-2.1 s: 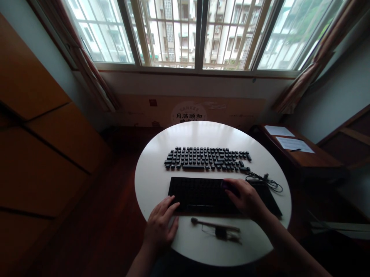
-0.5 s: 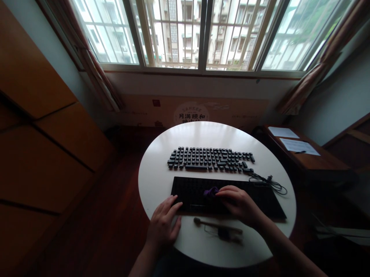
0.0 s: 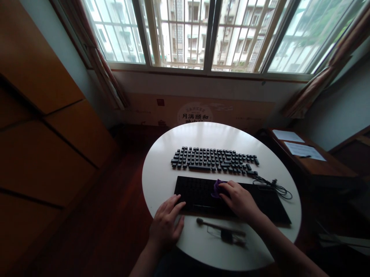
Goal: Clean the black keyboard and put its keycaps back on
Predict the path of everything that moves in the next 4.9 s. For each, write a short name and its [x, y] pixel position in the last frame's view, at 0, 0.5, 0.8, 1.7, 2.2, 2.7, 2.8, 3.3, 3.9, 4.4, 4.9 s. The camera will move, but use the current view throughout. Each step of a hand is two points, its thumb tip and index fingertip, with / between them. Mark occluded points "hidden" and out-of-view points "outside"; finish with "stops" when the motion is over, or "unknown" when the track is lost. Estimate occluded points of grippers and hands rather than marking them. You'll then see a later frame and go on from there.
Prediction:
purple cleaning cloth: [217, 189] [198, 192] [199, 192] [199, 195] [186, 179] [183, 181] [188, 180] [236, 187] [262, 200] [191, 187] [223, 185]
left hand: [180, 216]/[185, 204] [180, 217]/[185, 204] [180, 218]/[185, 204] [179, 218]/[185, 205] [180, 219]/[185, 205] [179, 218]/[185, 206] [179, 218]/[185, 206] [181, 216]/[187, 200] [180, 215]/[185, 198] [179, 215]/[179, 193] [179, 213]/[179, 192]
right hand: [223, 194]/[220, 188] [204, 196]/[199, 193] [204, 196]/[201, 192] [206, 202]/[199, 202] [191, 180]/[188, 180] [186, 185]/[186, 186] [192, 183]/[190, 182] [246, 197]/[240, 193] [263, 207]/[257, 201] [185, 203]/[183, 204] [235, 188]/[229, 186]

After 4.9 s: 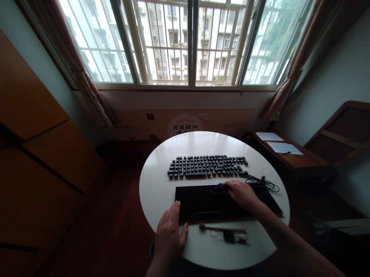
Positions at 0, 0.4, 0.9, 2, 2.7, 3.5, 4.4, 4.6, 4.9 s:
purple cleaning cloth: [220, 189] [267, 196] [256, 193] [179, 207] [232, 197] [211, 188] [255, 188] [270, 192] [264, 189]
left hand: [182, 223]/[180, 201] [182, 222]/[181, 201] [182, 222]/[181, 202] [173, 225]/[173, 207] [177, 221]/[179, 205] stops
right hand: [231, 189]/[225, 188] [277, 199]/[266, 193] [255, 194]/[252, 192] [180, 225]/[180, 221] [243, 202]/[240, 200] [214, 191]/[213, 190] [267, 186]/[265, 187] [281, 189]/[281, 191] [264, 193]/[261, 194]

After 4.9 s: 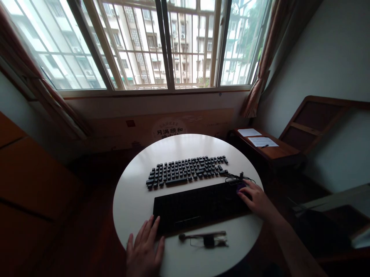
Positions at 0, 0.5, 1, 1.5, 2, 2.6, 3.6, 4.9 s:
purple cleaning cloth: [242, 187] [241, 192] [230, 201] [145, 222] [196, 201] [223, 183] [233, 188] [205, 238]
left hand: [156, 237]/[158, 218] [157, 237]/[160, 217] [157, 237]/[159, 218] [153, 237]/[154, 223] [152, 233]/[157, 223] [152, 233]/[156, 223] [153, 232]/[156, 223] [197, 248]/[203, 243]
right hand: [242, 192]/[240, 192] [242, 198]/[239, 195] [227, 201]/[227, 203] [150, 230]/[148, 226] [200, 205]/[197, 203] [225, 188]/[222, 184] [237, 189]/[233, 186] [216, 240]/[207, 238]

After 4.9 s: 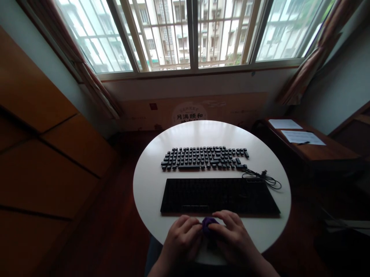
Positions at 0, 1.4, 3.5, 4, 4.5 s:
purple cleaning cloth: [209, 226] [204, 226] [207, 236] [207, 232] [207, 229]
left hand: [199, 232]/[206, 229] [196, 230]/[201, 222] unknown
right hand: [220, 231]/[210, 227] [210, 231]/[202, 221] [205, 229]/[203, 215] unknown

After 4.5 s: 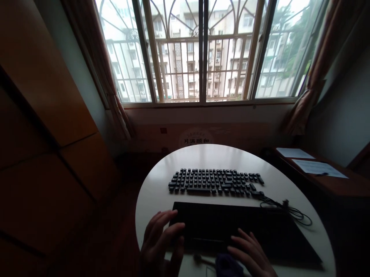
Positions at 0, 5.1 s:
black keycap: [182, 170] [167, 163]
left hand: [177, 236]/[185, 228] [171, 162]/[169, 160]

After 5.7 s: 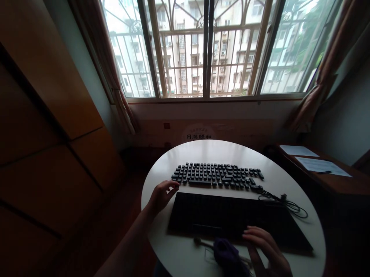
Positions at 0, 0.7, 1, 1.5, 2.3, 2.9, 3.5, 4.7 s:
black keycap: [175, 189] [178, 196] [178, 195] [180, 193] [179, 193] [177, 190] [178, 193] hidden

